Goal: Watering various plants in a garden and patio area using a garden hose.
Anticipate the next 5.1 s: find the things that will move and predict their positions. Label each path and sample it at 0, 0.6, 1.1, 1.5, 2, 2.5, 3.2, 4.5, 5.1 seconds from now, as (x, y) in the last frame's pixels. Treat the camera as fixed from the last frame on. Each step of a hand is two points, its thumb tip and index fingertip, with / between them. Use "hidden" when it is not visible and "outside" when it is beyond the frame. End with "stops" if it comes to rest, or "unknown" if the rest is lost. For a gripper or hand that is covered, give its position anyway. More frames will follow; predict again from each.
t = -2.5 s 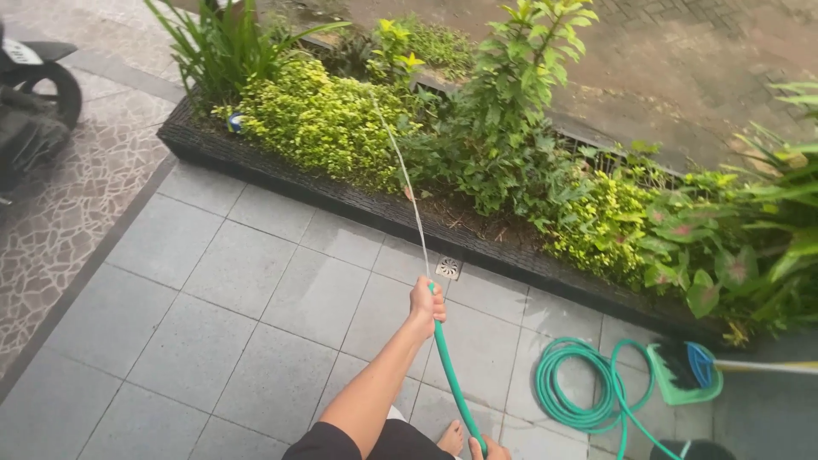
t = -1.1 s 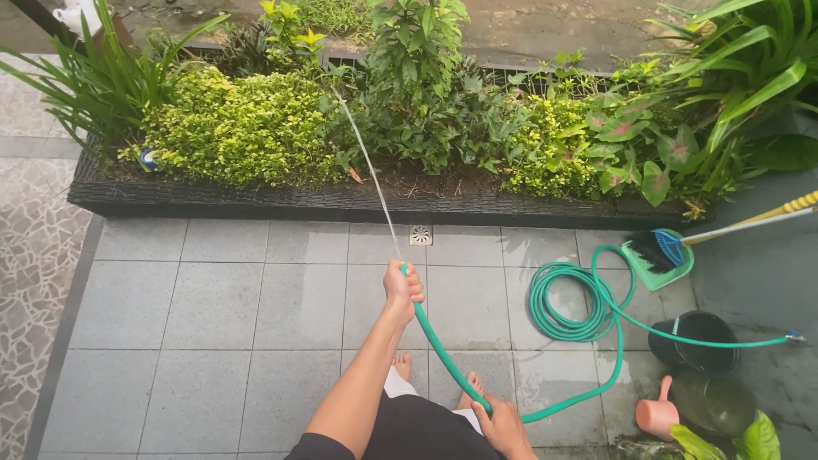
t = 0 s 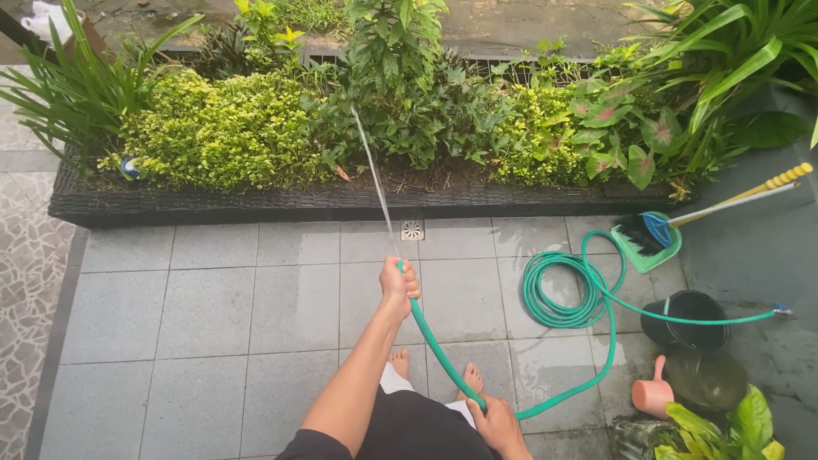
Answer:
green garden hose: (437, 350) (450, 356) (464, 354) (454, 352) (472, 360) (527, 356) (521, 294) (483, 253) (471, 246)
left hand: (401, 261)/(401, 272) (432, 258)/(431, 268) (469, 254)/(466, 261) (447, 260)/(445, 266) (456, 270)/(454, 277) (539, 262)/(537, 269) (566, 225)/(565, 236) (496, 209)/(501, 224) (484, 202)/(483, 213)
right hand: (467, 397)/(475, 415) (468, 406)/(479, 428) (470, 406)/(478, 428) (471, 409)/(486, 435) (497, 417)/(515, 445) (530, 413)/(538, 442) (518, 319)/(504, 324) (476, 266)/(470, 279) (465, 258)/(461, 272)

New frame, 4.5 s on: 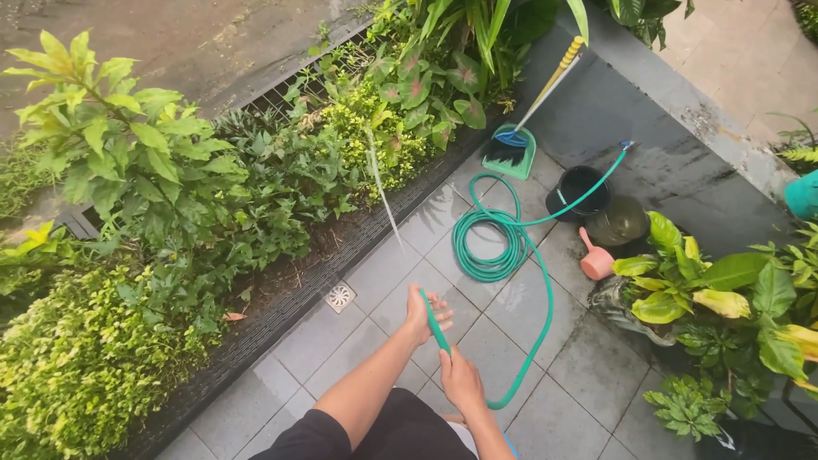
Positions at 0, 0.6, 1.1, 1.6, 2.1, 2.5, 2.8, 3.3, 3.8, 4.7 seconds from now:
left hand: (418, 288)/(434, 302) (405, 294)/(413, 308) (403, 298)/(411, 312) (407, 300)/(415, 315) (407, 302)/(417, 317) (409, 301)/(419, 316) (408, 301)/(417, 315) (407, 298)/(416, 312) (427, 288)/(433, 302) (434, 286)/(439, 300)

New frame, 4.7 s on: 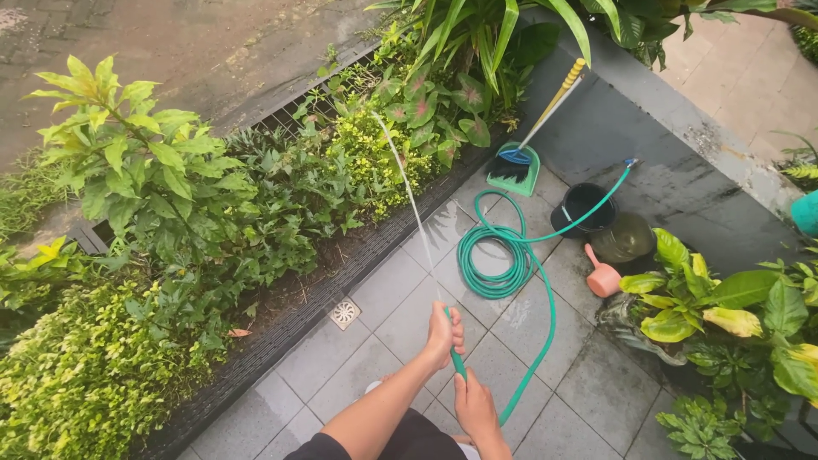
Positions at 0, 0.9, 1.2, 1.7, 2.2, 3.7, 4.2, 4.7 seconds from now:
green garden hose: (459, 363) (477, 375) (493, 371) (497, 364) (474, 365) (462, 380) (466, 385) (464, 387)
left hand: (445, 307)/(451, 322) (472, 316)/(478, 333) (497, 314)/(503, 331) (501, 303)/(506, 320) (466, 310)/(472, 328) (449, 319)/(457, 333) (452, 325)/(460, 337) (450, 327)/(459, 340)
right hand: (458, 375)/(459, 388) (470, 383)/(470, 403) (486, 379)/(481, 395) (491, 371)/(485, 384) (472, 378)/(472, 396) (461, 388)/(465, 408) (464, 392)/(468, 414) (463, 396)/(466, 417)

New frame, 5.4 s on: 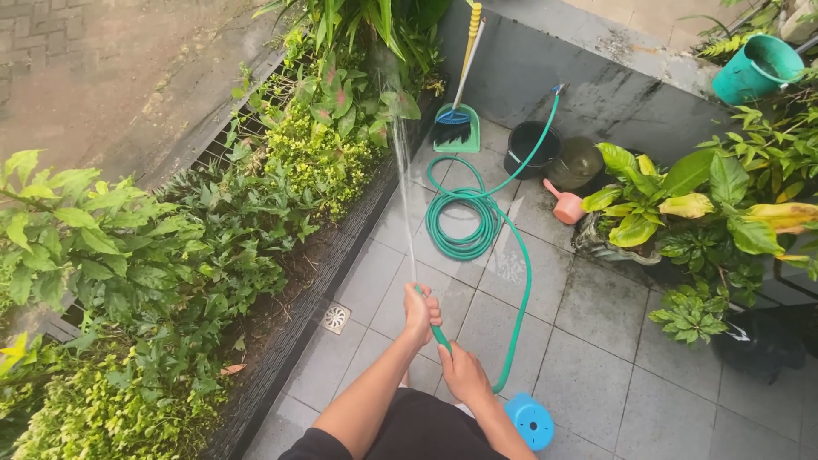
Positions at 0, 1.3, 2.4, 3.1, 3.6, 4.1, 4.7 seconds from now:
left hand: (419, 288)/(425, 294) (414, 279)/(419, 285) (397, 292)/(403, 297) (397, 293)/(406, 301) (399, 291)/(410, 299) (407, 289)/(412, 294) (421, 270)/(427, 285)

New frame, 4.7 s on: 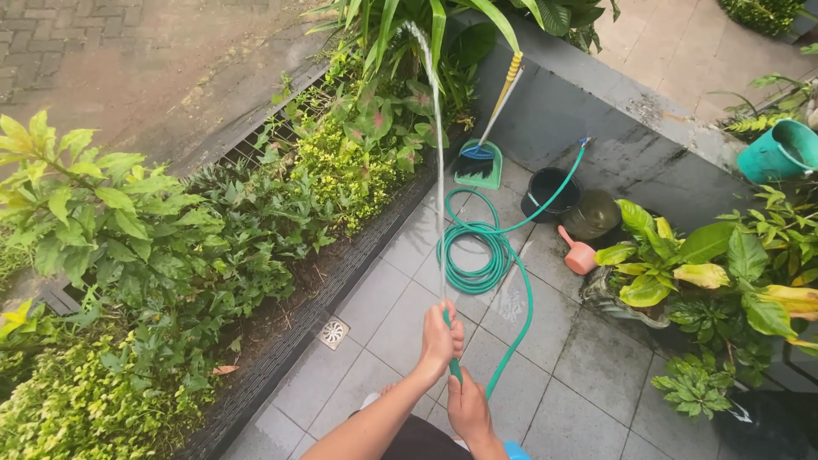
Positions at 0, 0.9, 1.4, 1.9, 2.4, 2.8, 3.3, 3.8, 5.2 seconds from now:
green garden hose: (455, 368) (453, 365) (450, 364) (445, 364) (444, 366) (441, 364) (437, 366) (437, 366) (372, 435)
left hand: (443, 305)/(448, 321) (445, 310)/(446, 319) (441, 308)/(445, 318) (438, 310)/(439, 318) (433, 310)/(436, 319) (424, 312)/(427, 319) (416, 315)/(420, 323) (414, 317)/(417, 323) (322, 403)/(327, 412)
right hand: (451, 377)/(449, 388) (451, 372)/(448, 384) (450, 371)/(445, 380) (445, 372)/(445, 383) (444, 373)/(444, 384) (439, 375)/(444, 390) (437, 378)/(442, 391) (436, 377)/(441, 391) (383, 445)/(402, 452)

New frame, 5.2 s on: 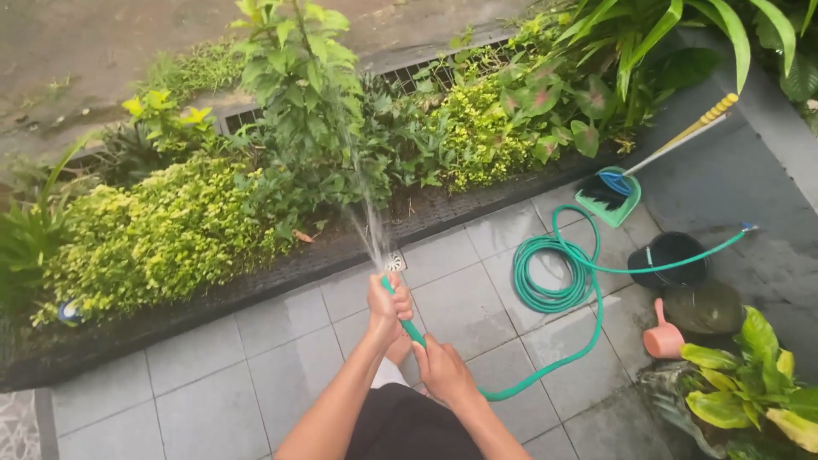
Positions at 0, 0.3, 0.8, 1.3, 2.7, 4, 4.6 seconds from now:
green garden hose: (413, 332) (418, 350) (380, 355) (334, 361) (271, 444) (315, 380) (315, 356)
left hand: (389, 283)/(391, 291) (389, 296)/(392, 303) (344, 313)/(346, 320) (288, 330)/(296, 337) (219, 438)/(217, 445) (292, 342)/(297, 347) (291, 335)/(298, 336)
right hand: (416, 345)/(426, 362) (418, 361)/(431, 374) (384, 370)/(402, 383) (338, 379)/(359, 383) (283, 449)/(315, 448) (308, 395)/(328, 411) (299, 359)/(318, 376)

